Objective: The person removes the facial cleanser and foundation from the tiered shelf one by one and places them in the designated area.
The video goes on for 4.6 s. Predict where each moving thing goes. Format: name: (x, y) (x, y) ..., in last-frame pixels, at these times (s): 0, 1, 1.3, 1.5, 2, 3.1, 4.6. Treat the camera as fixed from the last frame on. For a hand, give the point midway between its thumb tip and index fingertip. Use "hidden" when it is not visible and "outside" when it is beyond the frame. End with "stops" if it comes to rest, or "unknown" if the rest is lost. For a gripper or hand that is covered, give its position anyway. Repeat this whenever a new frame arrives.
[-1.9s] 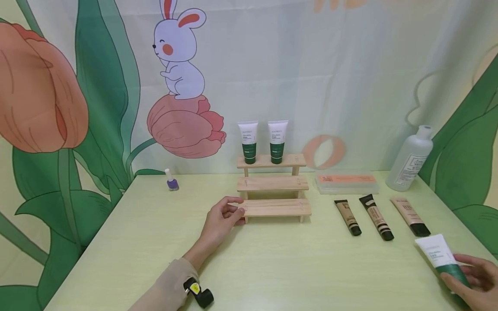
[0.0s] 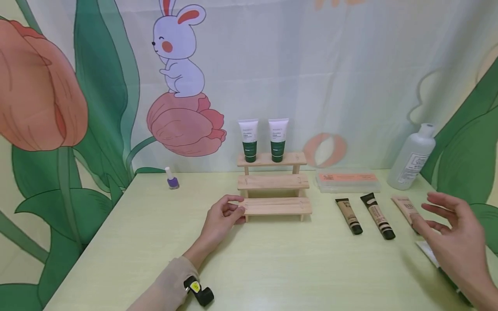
white and green facial cleanser tube: (278, 140) (278, 140) (278, 140) (278, 140) (278, 140) (281, 140) (347, 145)
right hand: (406, 199) (331, 150) (313, 144) (303, 142) (285, 140) (279, 141) (338, 144)

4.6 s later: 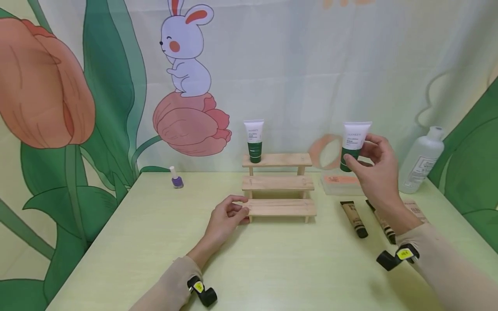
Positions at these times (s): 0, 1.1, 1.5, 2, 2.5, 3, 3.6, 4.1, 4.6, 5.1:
white and green facial cleanser tube: (353, 147) (416, 172) (417, 194) (419, 225) (418, 250) (415, 266) (413, 273) stops
right hand: (344, 146) (402, 172) (403, 193) (402, 220) (406, 238) (399, 252) (399, 264) (399, 258) (402, 253) (393, 234)

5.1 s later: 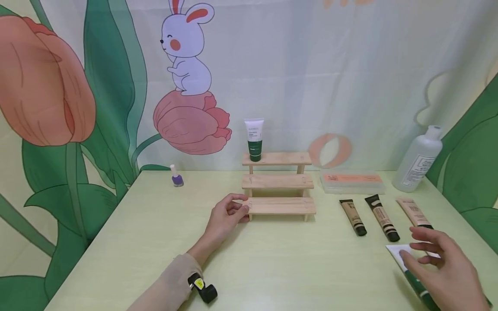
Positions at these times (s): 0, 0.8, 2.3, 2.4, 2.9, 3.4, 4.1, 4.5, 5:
white and green facial cleanser tube: (254, 140) (254, 140) (254, 140) (254, 140) (255, 140) (255, 140) (269, 135) (289, 129) (315, 127)
right hand: (391, 232) (346, 170) (269, 141) (266, 140) (257, 138) (254, 140) (267, 135) (285, 131) (308, 129)

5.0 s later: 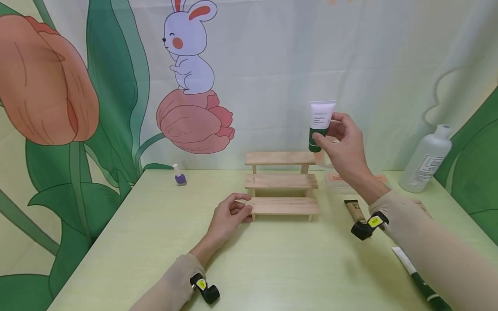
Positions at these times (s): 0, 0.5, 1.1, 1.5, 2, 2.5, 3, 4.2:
white and green facial cleanser tube: (320, 126) (349, 134) (374, 157) (386, 189) (386, 224) (384, 252) (383, 270) (379, 277)
right hand: (312, 128) (339, 135) (363, 159) (373, 186) (373, 217) (371, 239) (370, 255) (370, 257)

